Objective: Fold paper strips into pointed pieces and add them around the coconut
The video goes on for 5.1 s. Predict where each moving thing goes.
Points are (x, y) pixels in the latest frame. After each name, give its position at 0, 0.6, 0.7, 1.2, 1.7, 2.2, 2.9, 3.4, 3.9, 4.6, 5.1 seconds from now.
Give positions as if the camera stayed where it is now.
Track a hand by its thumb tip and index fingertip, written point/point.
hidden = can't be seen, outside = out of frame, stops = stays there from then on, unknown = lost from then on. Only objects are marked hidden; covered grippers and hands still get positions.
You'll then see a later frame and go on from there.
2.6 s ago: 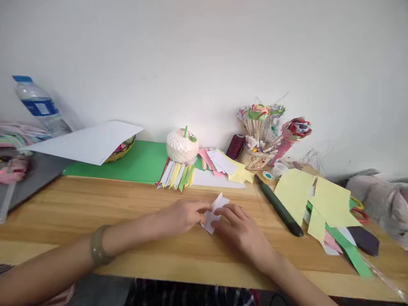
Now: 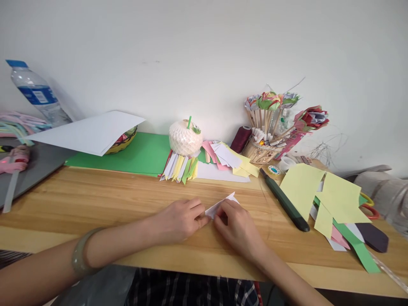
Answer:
white paper piece folded into a pointed strip: (220, 205) (224, 211) (223, 211) (223, 225) (225, 221) (221, 228) (221, 229) (221, 230) (222, 228) (211, 208) (208, 206)
left hand: (205, 220)/(204, 218) (206, 215)/(201, 217) (206, 213)/(201, 214) (203, 213)/(204, 213) (204, 216)/(210, 214) (204, 214)/(209, 210) (201, 215)/(211, 209) (200, 215)/(209, 210) (191, 208)/(209, 210) (199, 234)/(202, 227) (198, 238)/(205, 228)
right hand: (221, 215)/(221, 221) (223, 232)/(212, 224) (215, 236)/(209, 223) (215, 204)/(215, 201) (217, 200)/(215, 201) (218, 205)/(217, 211) (217, 212)/(217, 218) (221, 215)/(211, 211) (243, 231)/(226, 227) (214, 223)/(214, 225) (214, 215)/(216, 221)

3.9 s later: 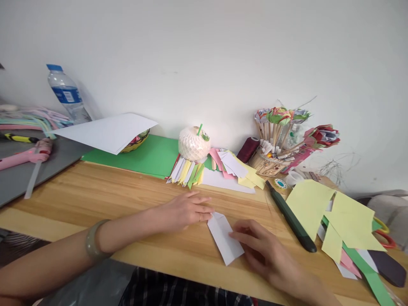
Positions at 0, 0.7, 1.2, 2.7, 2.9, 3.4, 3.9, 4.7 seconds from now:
white paper piece folded into a pointed strip: (224, 238) (214, 216) (212, 213) (215, 220) (202, 228) (216, 222) stops
left hand: (195, 214)/(212, 217) (201, 241)/(205, 234) (201, 245)/(208, 235) (196, 228)/(200, 219) (199, 216)/(200, 212) (204, 213)/(211, 210) (211, 203)/(209, 207) (213, 202)/(212, 203)
right hand: (246, 244)/(229, 237) (217, 232)/(217, 234) (217, 223)/(218, 230) (213, 257)/(204, 236) (191, 265)/(192, 226) (224, 205)/(221, 210) (223, 204)/(221, 209) (222, 210)/(217, 213)

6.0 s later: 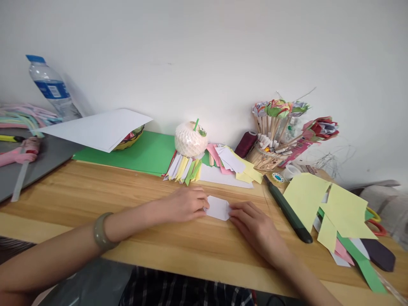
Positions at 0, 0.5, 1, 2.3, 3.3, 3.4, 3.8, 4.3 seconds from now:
left hand: (208, 210)/(205, 210) (207, 205)/(204, 210) (203, 206)/(206, 209) (204, 203)/(204, 207) (204, 210)/(211, 208) (203, 208)/(209, 208) (206, 208)/(211, 204) (215, 199)/(219, 203)
right hand: (234, 216)/(229, 215) (231, 214)/(228, 218) (232, 212)/(229, 217) (232, 209)/(230, 211) (245, 220)/(227, 211) (246, 221)/(228, 211) (226, 241)/(213, 232) (232, 203)/(223, 203)

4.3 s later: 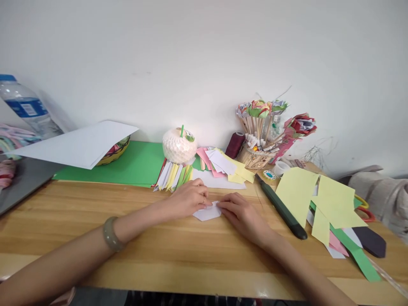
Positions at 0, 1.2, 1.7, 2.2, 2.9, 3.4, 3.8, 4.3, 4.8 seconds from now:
left hand: (208, 204)/(212, 208) (192, 211)/(195, 215) (194, 208)/(194, 214) (195, 209)/(204, 209) (189, 219)/(204, 214) (184, 214)/(202, 214) (185, 213)/(202, 215) (184, 213)/(202, 215) (195, 215)/(198, 217)
right hand: (224, 207)/(216, 208) (220, 214)/(218, 218) (220, 208)/(220, 216) (219, 214)/(208, 209) (215, 238)/(210, 208) (217, 239)/(211, 209) (218, 238)/(211, 209) (230, 233)/(220, 209) (216, 215)/(211, 216)

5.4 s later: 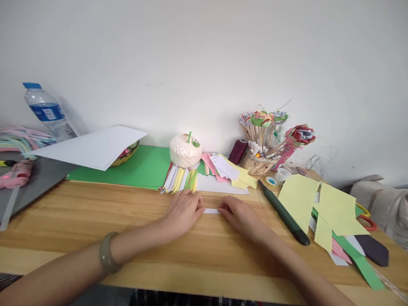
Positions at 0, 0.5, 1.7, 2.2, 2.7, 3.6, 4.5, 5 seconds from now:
white paper piece folded into a pointed strip: (211, 211) (212, 212) (220, 278) (216, 280) (207, 255) (184, 177) hidden hidden
left hand: (202, 206)/(200, 209) (205, 210)/(203, 211) (211, 268)/(202, 281) (190, 272)/(198, 273) (172, 248)/(171, 257) (173, 181)/(177, 181) (200, 194)/(202, 182) (200, 193)/(203, 182)
right hand: (222, 209)/(222, 212) (222, 212)/(223, 214) (224, 280)/(231, 295) unknown

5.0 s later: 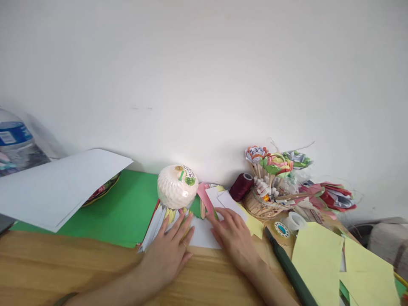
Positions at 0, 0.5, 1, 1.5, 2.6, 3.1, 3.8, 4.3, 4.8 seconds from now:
white rectangular paper slip: (232, 205) (232, 205) (232, 205) (232, 205) (227, 209) (220, 284) (212, 275) (213, 270) (213, 266)
left hand: (189, 248)/(195, 228) (191, 246)/(184, 220) (192, 247)/(182, 219) (193, 249)/(190, 227) (191, 250)/(193, 240) (201, 293)/(204, 284) (190, 271)/(195, 280) (185, 269)/(189, 277) (190, 267)/(195, 279)
right hand: (213, 226)/(205, 215) (202, 234)/(200, 220) (193, 244)/(188, 225) (217, 223)/(212, 212) (227, 220)/(229, 211) (220, 299)/(207, 287) (230, 274)/(230, 287) (228, 271)/(234, 288) (228, 267)/(235, 285)

